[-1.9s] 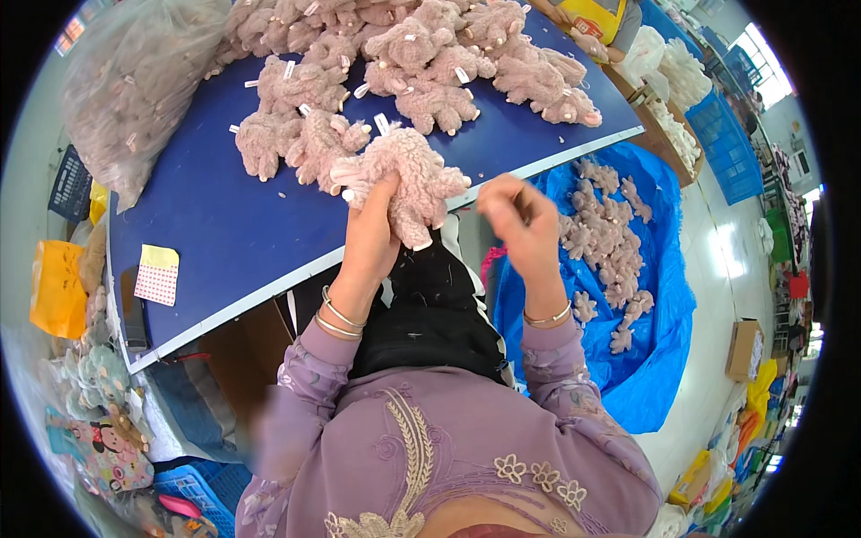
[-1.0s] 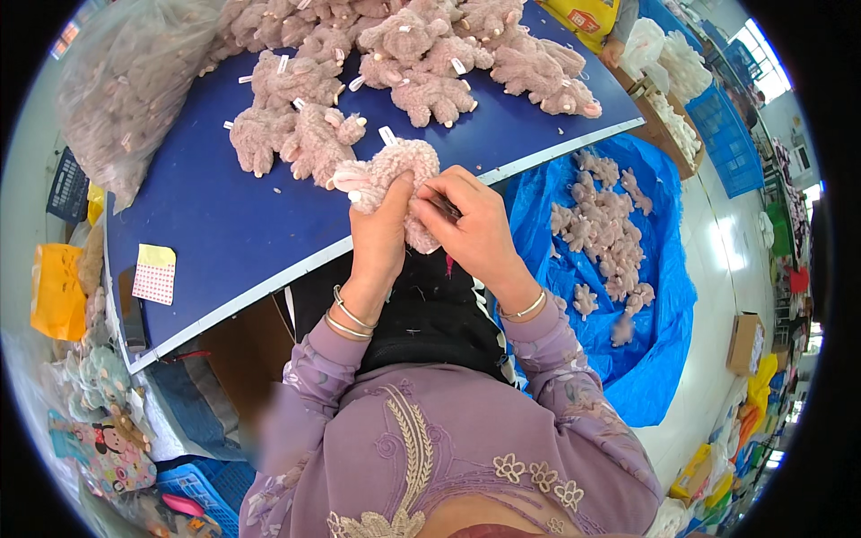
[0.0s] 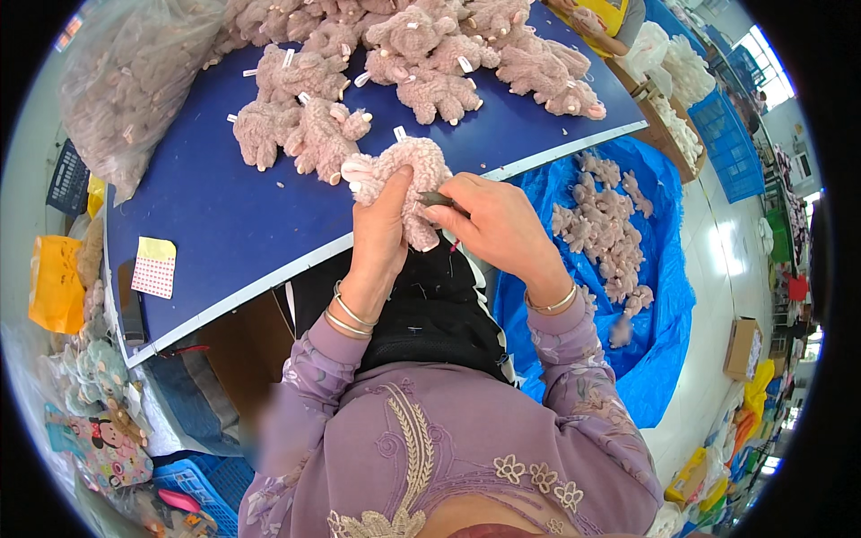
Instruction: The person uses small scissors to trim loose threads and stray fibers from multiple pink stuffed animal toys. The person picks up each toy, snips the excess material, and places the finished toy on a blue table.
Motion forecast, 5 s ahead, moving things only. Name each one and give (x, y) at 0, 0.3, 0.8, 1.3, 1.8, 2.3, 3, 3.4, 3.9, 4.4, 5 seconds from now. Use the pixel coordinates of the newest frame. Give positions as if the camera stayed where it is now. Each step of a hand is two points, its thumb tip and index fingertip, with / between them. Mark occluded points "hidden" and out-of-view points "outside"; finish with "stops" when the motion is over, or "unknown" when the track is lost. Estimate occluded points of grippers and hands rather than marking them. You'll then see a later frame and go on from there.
small thread scissors with pink cord: (439, 200) (440, 202) (475, 200) (616, 163) (458, 113) (506, 143) (474, 173) (448, 190) (469, 202) (454, 196) (474, 199)
pink plush bunny: (404, 183) (405, 184) (422, 197) (782, 234) hidden hidden hidden hidden hidden hidden hidden
pink plush bunny: (439, 95) (439, 95) (439, 95) (439, 95) (425, 106) (416, 162) (410, 175) (402, 174) (402, 175) (403, 173) (410, 176)
left hand: (404, 169)/(410, 160) (409, 171)/(415, 162) (421, 175)/(430, 167) (413, 165)/(428, 166) (412, 184)/(418, 178) (399, 161)/(407, 149) (396, 158)/(407, 153) (396, 160)/(408, 157) (387, 157)/(400, 152) (392, 158)/(404, 157) (397, 163)/(409, 160)
right hand: (436, 212)/(451, 203) (436, 214)/(450, 203) (448, 207)/(449, 180) (630, 145)/(609, 126) (448, 117)/(453, 107) (494, 126)/(481, 138) (448, 187)/(450, 191) (423, 194)/(435, 192) (456, 207)/(462, 209) (444, 205)/(457, 208) (451, 201)/(457, 213)

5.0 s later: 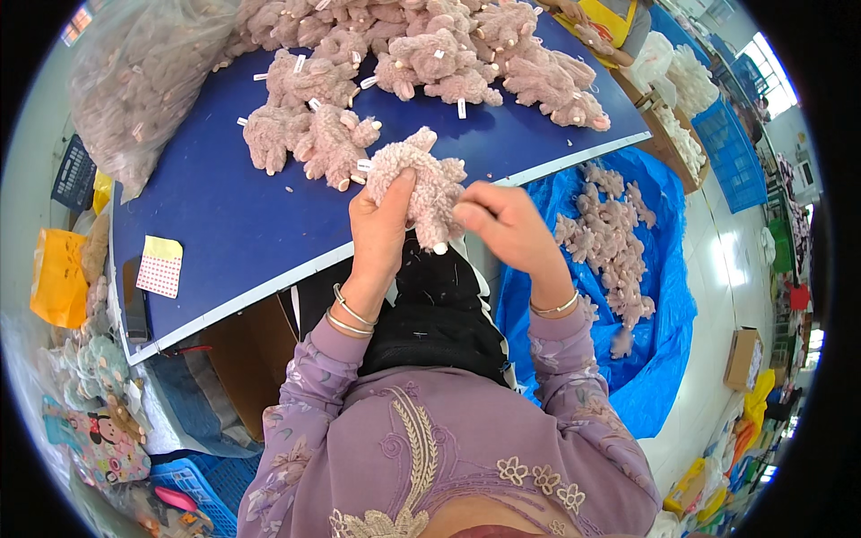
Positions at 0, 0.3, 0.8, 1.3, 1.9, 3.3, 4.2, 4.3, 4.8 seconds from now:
small thread scissors with pink cord: (482, 208) (465, 207) (469, 197) (460, 194) (515, 190) (452, 189) (468, 215) (453, 224) (459, 220)
pink plush bunny: (420, 184) (420, 187) (419, 188) (426, 191) (476, 223) hidden hidden hidden hidden
pink plush bunny: (335, 143) (335, 143) (335, 143) (335, 143) (335, 143) (404, 154) (430, 165) (426, 164) (379, 164)
left hand: (407, 172)/(419, 169) (408, 173)/(419, 169) (404, 173)/(417, 171) (401, 175)/(423, 168) (449, 202)/(448, 200) (392, 160)/(383, 161) (398, 187)/(416, 193) (407, 188)/(429, 195) (391, 167)/(395, 150)
right hand: (459, 209)/(465, 221) (447, 209)/(457, 223) (451, 201)/(461, 203) (446, 206)/(462, 201) (487, 205)/(488, 185) (426, 192)/(432, 174) (457, 212)/(445, 192) (446, 229)/(430, 211) (424, 214)/(436, 193)

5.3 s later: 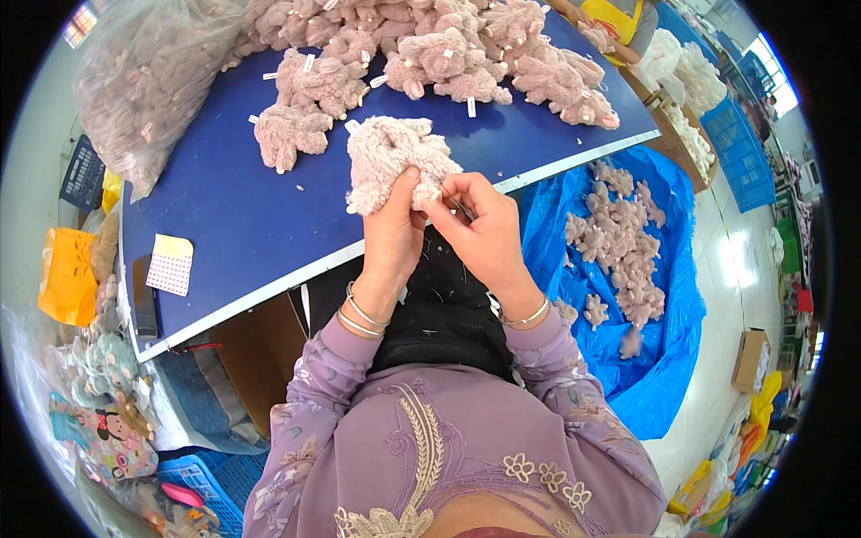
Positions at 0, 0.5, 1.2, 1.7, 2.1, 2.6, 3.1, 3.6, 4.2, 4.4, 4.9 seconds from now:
small thread scissors with pink cord: (460, 208) (465, 200) (485, 184) (478, 188) (488, 189) (439, 206) (446, 202) (444, 204) (508, 181) (499, 172) (575, 192)
pink plush bunny: (397, 163) (395, 165) (437, 202) (435, 210) (443, 216) (439, 186) (439, 175) (442, 177) (460, 182) (474, 208) (738, 246)
left hand: (411, 171)/(411, 151) (401, 168)/(410, 154) (456, 231)/(417, 153) (425, 214)/(431, 197) (418, 223)/(426, 181) (417, 213)/(406, 197) (424, 212)/(409, 200) (437, 214)/(419, 206) (449, 231)/(451, 232) (470, 265)/(490, 250) (307, 151)/(298, 121)
right hand: (430, 205)/(444, 195) (450, 197)/(448, 181) (461, 187)/(455, 194) (454, 191)/(453, 204) (482, 179)/(474, 197) (448, 221)/(459, 225) (448, 216)/(461, 222) (446, 215)/(456, 221) (509, 161)/(487, 167) (476, 182)/(469, 178) (584, 163)/(567, 164)

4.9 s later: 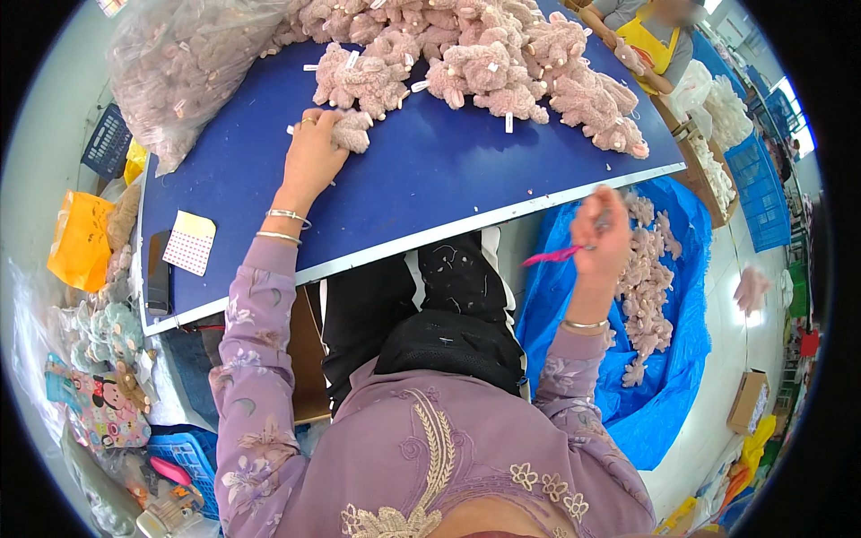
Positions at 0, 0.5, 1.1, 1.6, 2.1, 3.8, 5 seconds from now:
small thread scissors with pink cord: (603, 219) (514, 187) (539, 209) (514, 214) (527, 197) (694, 229) (535, 175)
pink plush bunny: (339, 130) (456, 198) (461, 209) (455, 206) (460, 206) (760, 212) hidden
pink plush bunny: (375, 83) (375, 83) (375, 83) (375, 83) (375, 83) (375, 83) (467, 194)
left hand: (344, 145)/(338, 114) (452, 214)/(444, 180) (446, 201)/(446, 182) (440, 195)/(441, 176) (443, 195)/(444, 175) (403, 109)/(387, 99) (460, 186)/(464, 173)
right hand: (614, 192)/(598, 191) (483, 192)/(481, 174) (506, 199)/(509, 188) (489, 211)/(489, 209) (507, 203)/(502, 211) (720, 223)/(703, 191) (503, 189)/(509, 176)

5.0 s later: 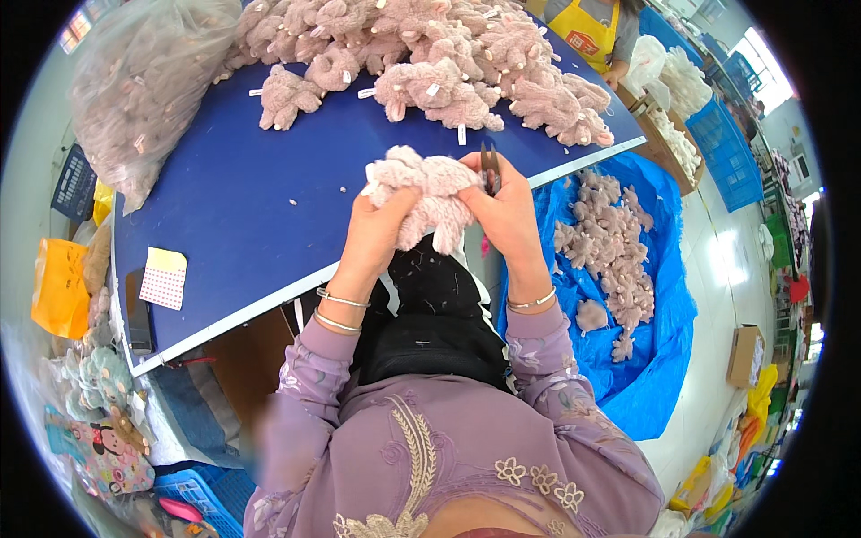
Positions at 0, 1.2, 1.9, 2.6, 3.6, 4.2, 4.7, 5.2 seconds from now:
small thread scissors with pink cord: (490, 168) (536, 173) (514, 184) hidden (636, 170) (552, 177) (521, 210) (487, 215)
pink plush bunny: (424, 196) (476, 212) (471, 205) (564, 198) hidden hidden hidden hidden
pink plush bunny: (583, 125) (583, 125) (583, 125) (583, 125) (599, 169) (507, 187) (443, 197) (407, 205)
pink plush bunny: (543, 101) (543, 101) (543, 101) (543, 101) (520, 141) (492, 210) (414, 194) (375, 202)
left hand: (416, 189)/(419, 176) (422, 192)/(450, 200) (452, 202)/(460, 206) (470, 193)/(485, 216) (514, 139)/(521, 129) (516, 214)/(512, 197) (432, 183)/(442, 167) (393, 193)/(404, 171)
right hand: (459, 186)/(464, 173) (508, 175)/(505, 178) (513, 181)/(496, 181) (578, 205)/(568, 188) (617, 170)/(616, 167) (536, 179)/(537, 174) (486, 207)/(497, 196) (473, 201)/(472, 206)

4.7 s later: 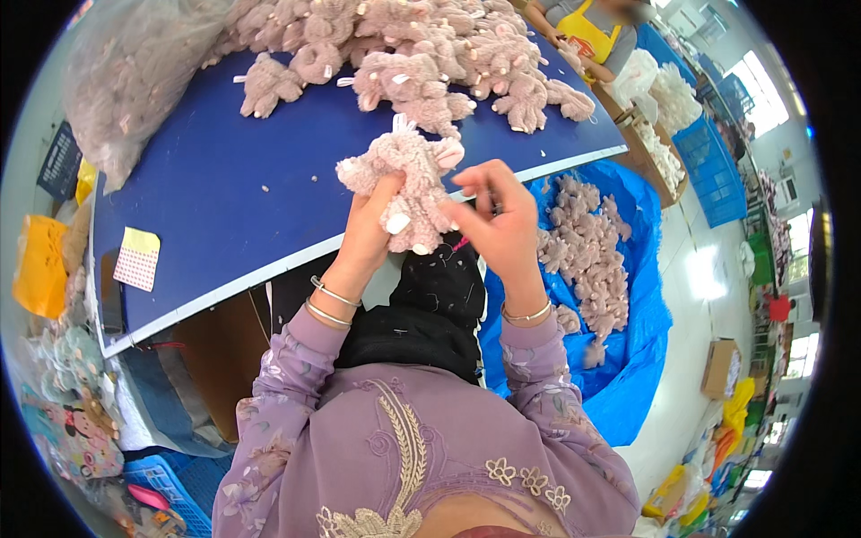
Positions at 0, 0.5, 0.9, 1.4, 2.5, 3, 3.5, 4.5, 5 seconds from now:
small thread scissors with pink cord: (487, 204) (452, 207) (423, 210) (457, 220) (463, 211) (480, 211) (557, 161) (507, 200) (470, 213)
pink plush bunny: (410, 188) (368, 195) (376, 205) (408, 203) (420, 226) (404, 201) (721, 269) hidden hidden
pink plush bunny: (382, 184) (341, 191) (348, 197) (376, 197) hidden hidden hidden hidden hidden
pink plush bunny: (522, 101) (522, 101) (522, 101) (522, 101) (522, 101) (522, 101) (522, 101) (442, 214) (422, 205)
left hand: (400, 175)/(413, 160) (360, 181)/(373, 161) (372, 188)/(386, 170) (397, 187)/(406, 173) (430, 245)/(432, 211) (370, 182)/(396, 169) (380, 178)/(396, 184) (422, 187)/(425, 181) (407, 184)/(405, 172)
right hand: (452, 200)/(463, 189) (437, 192)/(437, 198) (428, 221)/(435, 211) (436, 234)/(441, 215) (440, 221)/(441, 201) (454, 214)/(445, 215) (539, 150)/(530, 151) (485, 212)/(475, 199) (449, 207)/(453, 201)

